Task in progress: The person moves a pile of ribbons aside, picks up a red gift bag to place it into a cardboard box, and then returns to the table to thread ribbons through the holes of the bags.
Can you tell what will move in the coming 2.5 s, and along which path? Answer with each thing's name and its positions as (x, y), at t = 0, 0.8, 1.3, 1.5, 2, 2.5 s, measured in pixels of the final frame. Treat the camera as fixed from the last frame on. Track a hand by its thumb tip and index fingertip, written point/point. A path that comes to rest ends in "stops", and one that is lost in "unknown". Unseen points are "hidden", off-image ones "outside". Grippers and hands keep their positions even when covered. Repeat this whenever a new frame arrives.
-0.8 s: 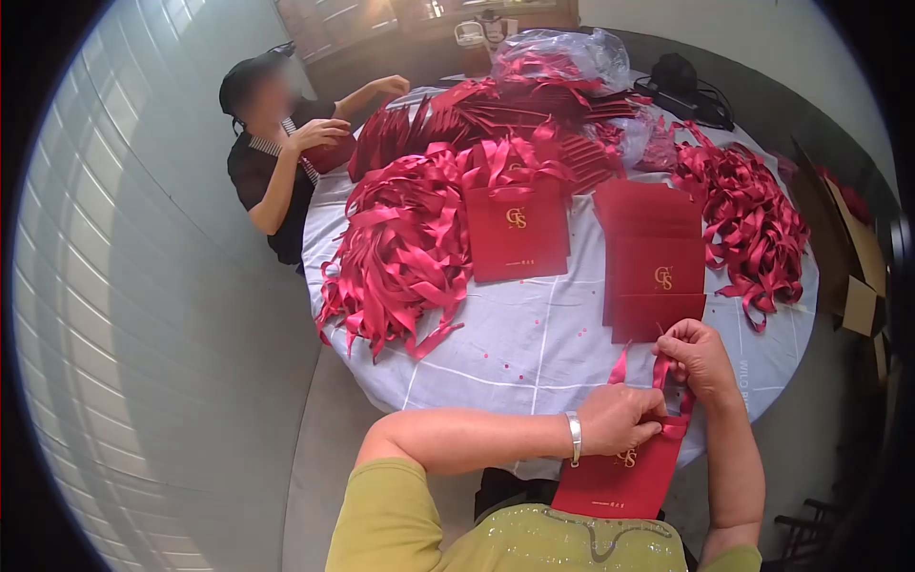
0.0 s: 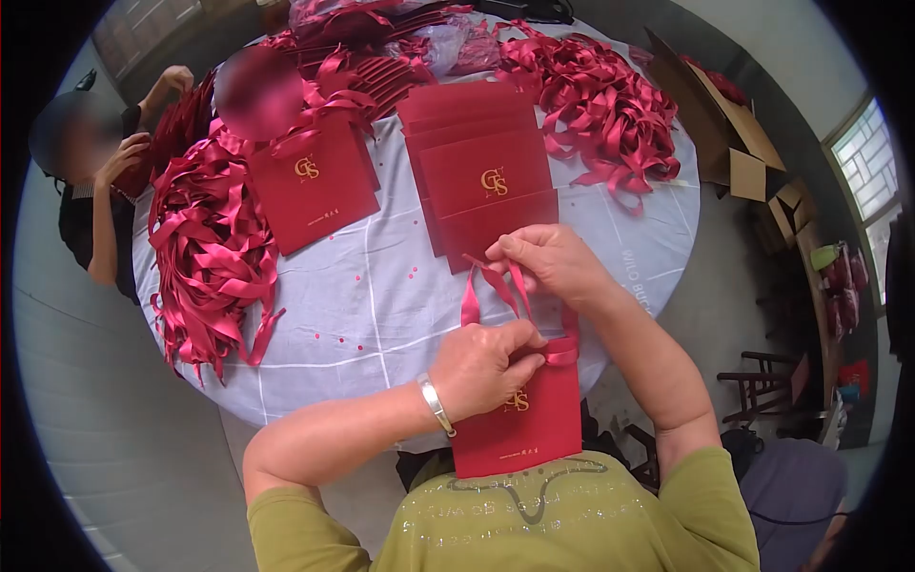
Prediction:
pink satin ribbon: (526, 309) (513, 311) (514, 316) (519, 310) (557, 346) (573, 344)
left hand: (537, 359)/(533, 346) (535, 358)/(533, 345) (536, 360)/(531, 347) (537, 361)/(533, 348) (529, 352)/(525, 343) (533, 334)/(526, 322)
right hand: (502, 239)/(490, 255) (479, 246)/(479, 262) (478, 281)/(481, 253) (489, 268)/(492, 245) (580, 358)/(582, 335) (627, 373)/(613, 372)

